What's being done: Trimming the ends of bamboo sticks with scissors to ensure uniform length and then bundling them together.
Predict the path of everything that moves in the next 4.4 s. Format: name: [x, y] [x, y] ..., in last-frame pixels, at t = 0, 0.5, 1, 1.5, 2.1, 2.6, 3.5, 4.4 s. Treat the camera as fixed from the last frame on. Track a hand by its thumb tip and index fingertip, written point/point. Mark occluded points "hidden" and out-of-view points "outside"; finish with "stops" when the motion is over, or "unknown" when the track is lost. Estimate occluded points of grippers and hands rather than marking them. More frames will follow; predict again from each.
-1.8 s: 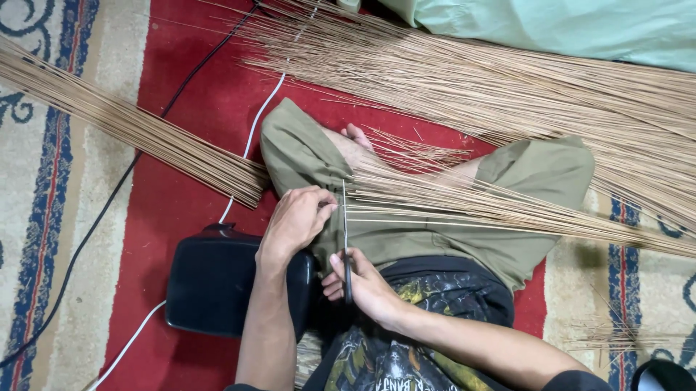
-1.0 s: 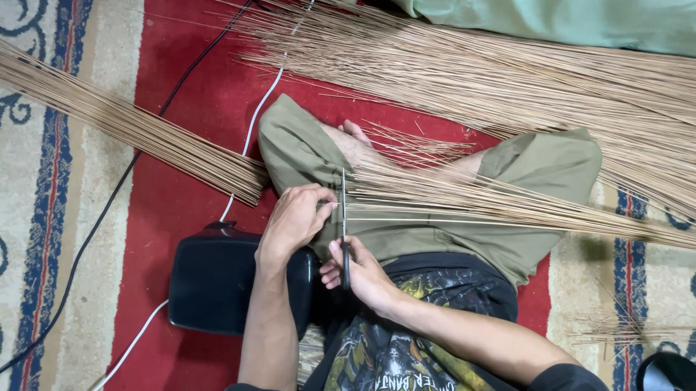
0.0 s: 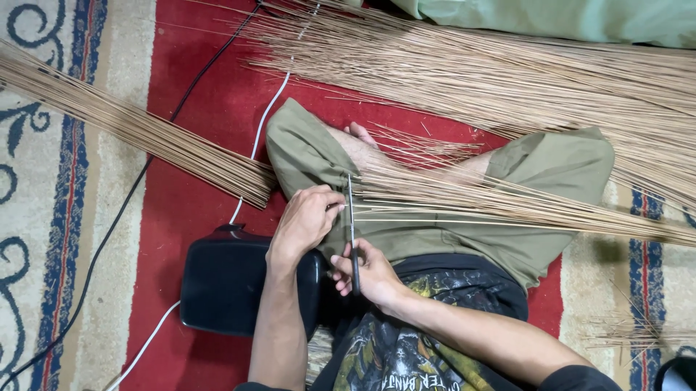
black-handled scissors: [353, 239] [354, 240] [354, 242] [351, 238] [447, 197] [498, 184] [534, 149] [555, 291]
bundle of long bamboo sticks: [563, 213] [563, 213] [563, 213] [563, 213] [563, 213] [593, 238] [590, 228] [527, 236]
left hand: [339, 207]/[345, 210] [339, 208]/[346, 208] [339, 207]/[347, 208] [331, 206]/[339, 205] [397, 226]/[405, 223] [459, 207]/[460, 206] [493, 251]/[483, 184] [493, 240]/[499, 223]
right hand: [333, 258]/[344, 256] [335, 262]/[345, 258] [337, 263]/[346, 262] [334, 260]/[343, 255] [416, 224]/[429, 199] [479, 211]/[485, 184] [517, 180]/[522, 154] [537, 288]/[544, 293]

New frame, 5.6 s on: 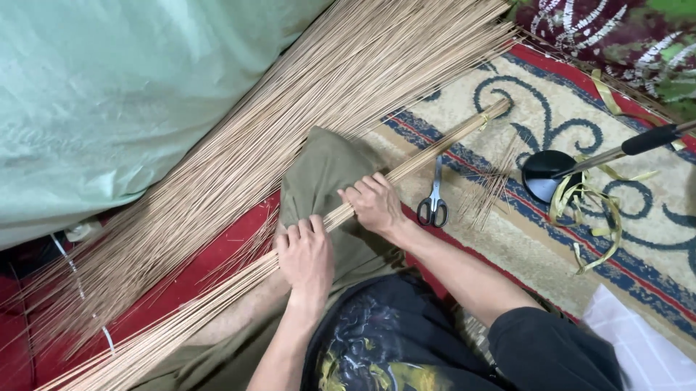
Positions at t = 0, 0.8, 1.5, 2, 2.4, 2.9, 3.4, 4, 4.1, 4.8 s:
bundle of long bamboo sticks: [299, 241] [273, 278] [232, 335] [224, 348] stops
yellow-green tie strip: [483, 118] [427, 161] [379, 196] [341, 223] [341, 223] [340, 223] [344, 223] [340, 225] [340, 224] [346, 222]
left hand: [318, 228]/[312, 220] [311, 257]/[297, 245] [303, 280]/[299, 264] [327, 260]/[319, 253] [327, 258]/[319, 252] [328, 257]/[320, 252] [325, 251]/[318, 247] stops
right hand: [338, 191]/[355, 199] [351, 200]/[362, 204] [338, 222]/[342, 219] [344, 230]/[348, 222] [341, 227]/[344, 224] [346, 222]/[348, 222] [355, 239]/[356, 237] [352, 226]/[346, 223] [346, 230]/[343, 224] [347, 224]/[348, 222]

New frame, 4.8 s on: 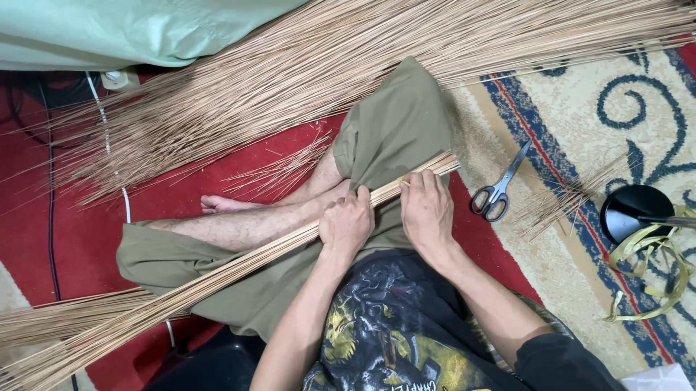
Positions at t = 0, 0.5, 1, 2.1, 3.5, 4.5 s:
bundle of long bamboo sticks: [250, 261] [250, 264] [250, 263] [246, 264] [262, 261] [301, 238]
yellow-green tie strip: [403, 181] [411, 184] [407, 176] [396, 181] [502, 161] [536, 139]
left hand: [365, 202]/[359, 199] [367, 207]/[361, 204] [366, 202]/[359, 200] [358, 193]/[358, 192] [384, 233]/[376, 232] [399, 206]/[391, 195]
right hand: [403, 184]/[405, 181] [418, 185]/[418, 177] [397, 185]/[400, 182] [398, 188]/[409, 181] [510, 135]/[521, 125] [598, 168]/[597, 175]

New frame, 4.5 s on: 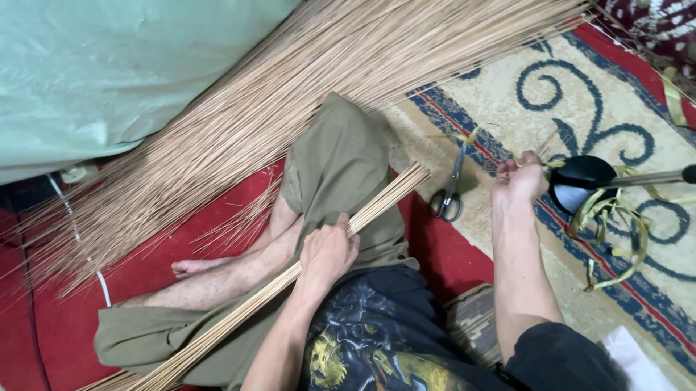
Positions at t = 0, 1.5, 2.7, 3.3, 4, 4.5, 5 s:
bundle of long bamboo sticks: [272, 289] [290, 321] [253, 361] stops
bunch of short bamboo offcuts: [241, 223] [241, 223] [256, 237] [257, 233] [262, 228] [253, 230] [254, 232]
left hand: [351, 236]/[344, 227] [361, 278]/[355, 261] [269, 253]/[250, 226] [265, 245]/[256, 234] [263, 230]/[264, 228] [251, 238]/[257, 229] [264, 239]/[256, 229]
right hand: [530, 152]/[532, 158] [411, 226]/[398, 217] [265, 209]/[266, 215] [273, 237]/[261, 221] [259, 217]/[265, 217] [262, 219]/[260, 215] [256, 227]/[265, 221]

